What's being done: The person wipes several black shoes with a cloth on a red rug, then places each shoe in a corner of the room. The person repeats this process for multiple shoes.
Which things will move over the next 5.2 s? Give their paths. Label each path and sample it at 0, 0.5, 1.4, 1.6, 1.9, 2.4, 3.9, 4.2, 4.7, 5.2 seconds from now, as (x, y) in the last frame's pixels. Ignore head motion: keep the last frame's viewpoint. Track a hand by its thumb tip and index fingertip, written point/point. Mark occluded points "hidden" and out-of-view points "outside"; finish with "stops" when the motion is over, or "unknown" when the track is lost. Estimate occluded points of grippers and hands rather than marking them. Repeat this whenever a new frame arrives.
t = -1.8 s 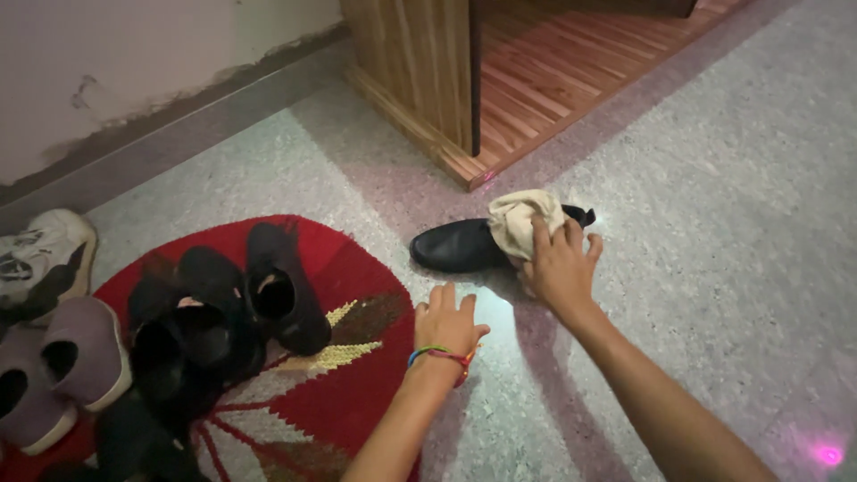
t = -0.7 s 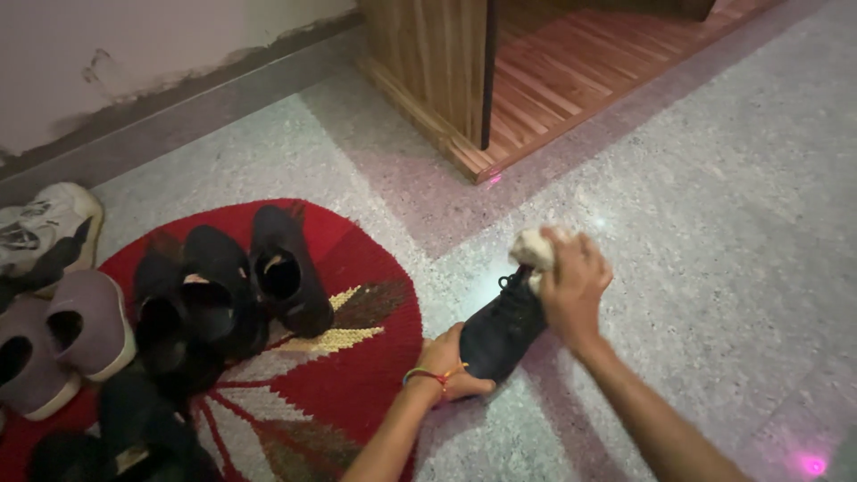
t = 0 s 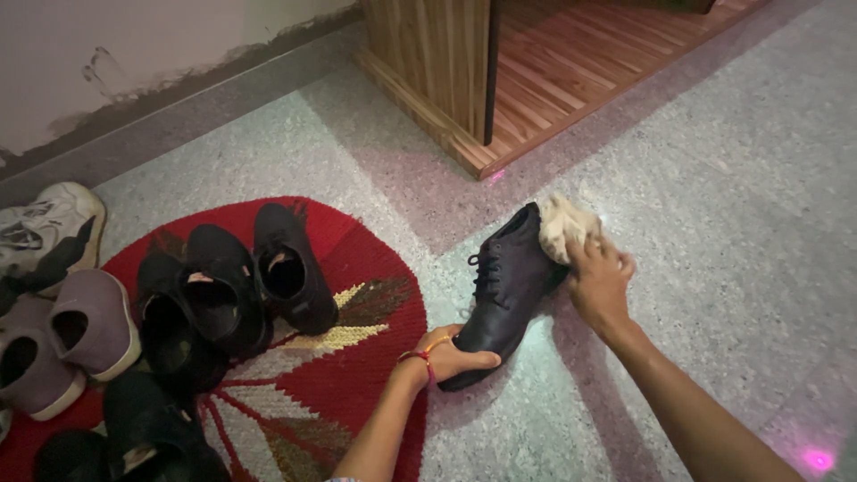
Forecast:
black leather lace-up shoe: (506, 295) (508, 294) (504, 299) (488, 329) (505, 296) (514, 307) (483, 322) (469, 331) (477, 335) (485, 300)
beige cloth: (566, 229) (544, 278) (552, 263) (529, 259) (564, 228) (496, 300) (536, 296) (515, 320) (527, 328) (511, 326)
left hand: (496, 364)/(481, 342) (494, 361)/(483, 343) (493, 369)/(474, 341) (490, 376)/(475, 344) (486, 367)/(471, 340) (481, 382)/(463, 337) (431, 358)/(412, 291) (446, 325)/(464, 283) (480, 364)/(472, 306) (486, 324)/(505, 289)
right hand: (573, 276)/(568, 238) (552, 324)/(555, 284) (562, 292)/(570, 265) (502, 329)/(509, 286) (561, 262)/(568, 239) (502, 338)/(481, 311) (528, 347)/(539, 319) (496, 358)/(509, 332) (551, 380)/(539, 346) (494, 382)/(501, 353)

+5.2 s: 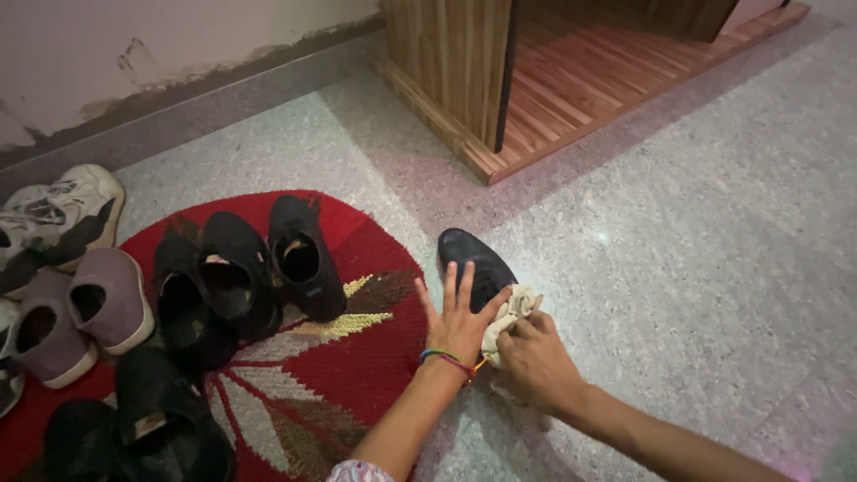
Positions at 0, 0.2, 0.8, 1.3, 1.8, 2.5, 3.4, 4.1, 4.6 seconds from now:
black leather lace-up shoe: (490, 295) (490, 304) (505, 317) (486, 314) stops
beige cloth: (513, 321) (523, 338) (597, 264) (528, 335) (504, 304) (568, 284) (512, 333) hidden hidden
left hand: (489, 319)/(509, 287) (483, 320)/(508, 296) (536, 331)/(501, 286) (514, 317)/(498, 312) (506, 315)/(495, 292) (498, 318)/(495, 296) (500, 312)/(496, 294) stops
right hand: (495, 373)/(502, 346) (520, 383)/(524, 357) (599, 261)/(602, 270) (524, 325)/(508, 283) (508, 312)/(502, 285) (558, 309)/(594, 243) (524, 341)/(524, 334) (518, 342)/(522, 345) (513, 339)/(513, 341)

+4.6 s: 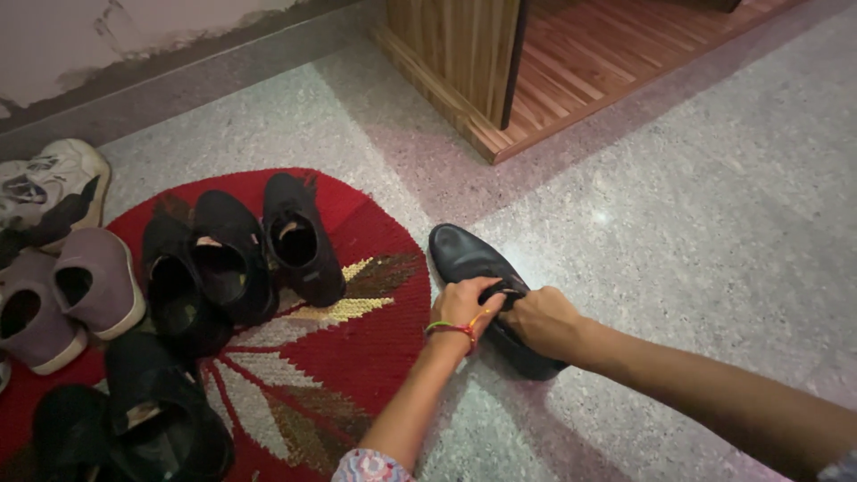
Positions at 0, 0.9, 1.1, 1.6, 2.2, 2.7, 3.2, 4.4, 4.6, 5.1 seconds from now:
black leather lace-up shoe: (495, 297) (494, 299) (495, 307) (492, 314) (480, 312) (507, 273) (502, 292) (506, 381) (510, 363) (501, 321)
beige cloth: hidden hidden (504, 327) (502, 346) (546, 265) (555, 278) stops
left hand: (504, 294)/(498, 278) (500, 294)/(498, 278) (495, 295)/(495, 279) (487, 292)/(486, 278) (456, 311)/(450, 284) (468, 297)/(476, 257) (459, 336)/(448, 265) (402, 290)/(405, 301) (395, 280)/(407, 294) (369, 274)/(398, 283)
right hand: (519, 324)/(519, 326) (531, 326)/(527, 326) (544, 327)/(533, 339) (521, 342)/(503, 338) (537, 275)/(537, 289) (541, 235)/(532, 247) (552, 276)/(533, 273) (493, 430)/(506, 331) (502, 388)/(518, 292) (514, 310)/(518, 268)

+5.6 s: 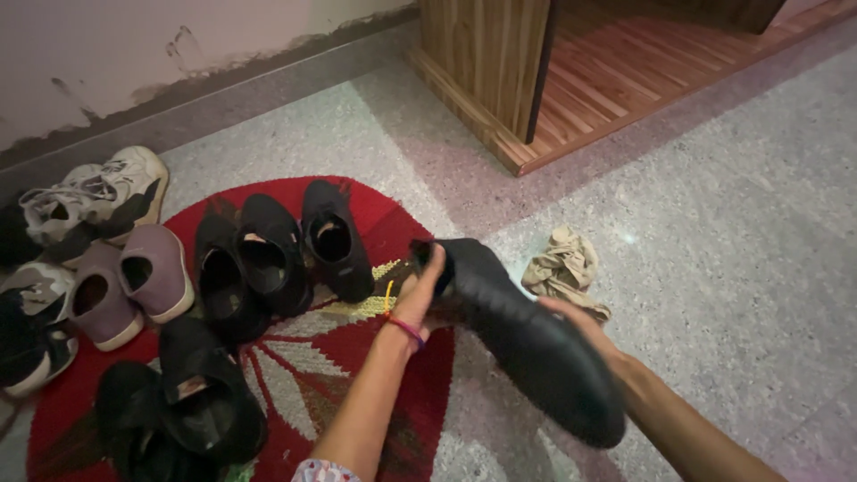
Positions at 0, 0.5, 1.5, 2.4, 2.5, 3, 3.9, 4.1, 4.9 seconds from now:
black leather lace-up shoe: (522, 335) (494, 363) (450, 333) (461, 319) (458, 313) (461, 315) (469, 309) (456, 296) (530, 296)
beige cloth: (565, 273) (557, 271) (479, 341) (544, 340) (482, 351) (521, 322) (451, 340) (515, 327) (622, 318)
left hand: (433, 256)/(447, 264) (448, 268)/(440, 263) (399, 289)/(390, 284) (402, 291)/(373, 290) (402, 291)/(373, 290) (406, 295)/(376, 285) (401, 301)/(375, 291) (400, 299)/(363, 295) (464, 306)/(463, 316)
right hand: (540, 299)/(513, 318) (556, 321)/(557, 277) (462, 419)/(465, 350) (544, 314)/(549, 299) (509, 347)/(528, 295) (546, 358)/(556, 296) (477, 370)/(446, 347) (533, 362)/(512, 326) (460, 364)/(481, 314)

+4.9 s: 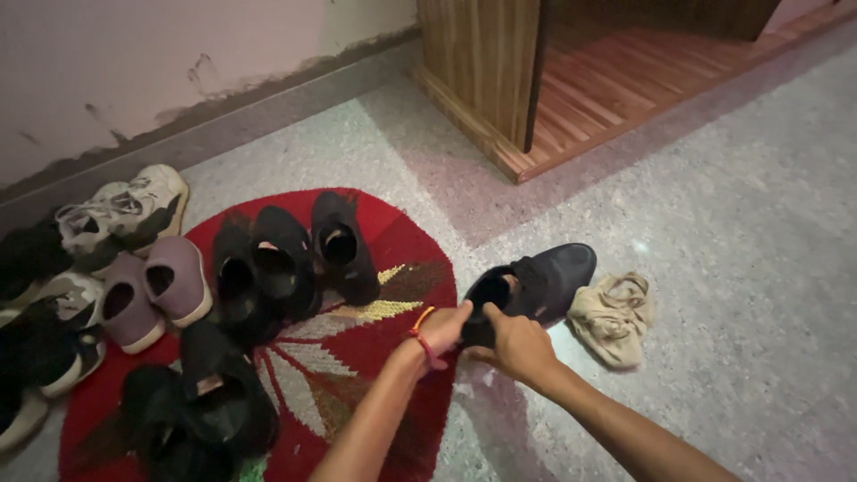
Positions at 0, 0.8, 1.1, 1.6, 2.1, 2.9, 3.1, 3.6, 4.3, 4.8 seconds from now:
black leather lace-up shoe: (530, 292) (428, 229) (341, 235) outside outside hidden hidden hidden hidden hidden
left hand: (468, 303)/(469, 314) (432, 305)/(418, 301) (332, 311)/(332, 299) outside unknown
right hand: (465, 357)/(484, 310) (478, 358)/(489, 325) (406, 373)/(421, 331) outside unknown

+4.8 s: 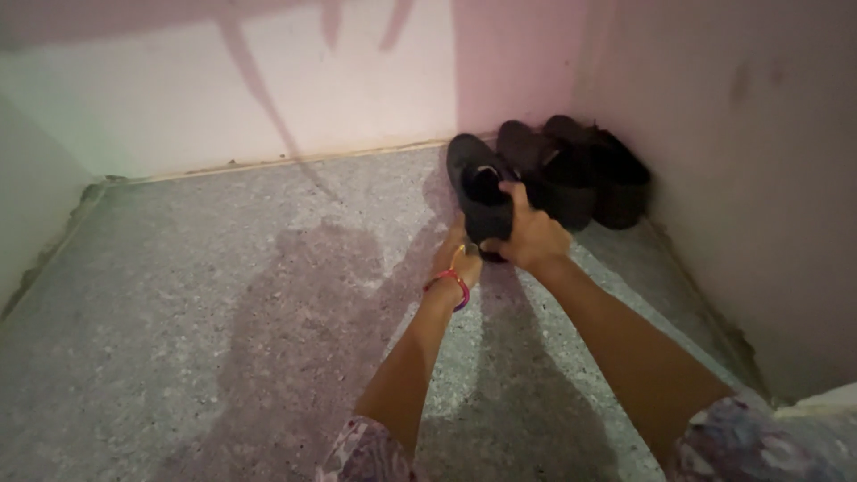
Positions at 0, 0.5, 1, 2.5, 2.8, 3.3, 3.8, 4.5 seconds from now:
left hand: (472, 245)/(457, 213) (470, 268)/(457, 240) (473, 276)/(457, 249) outside unknown
right hand: (484, 250)/(506, 188) (478, 235)/(535, 177) (486, 254)/(510, 226) outside unknown

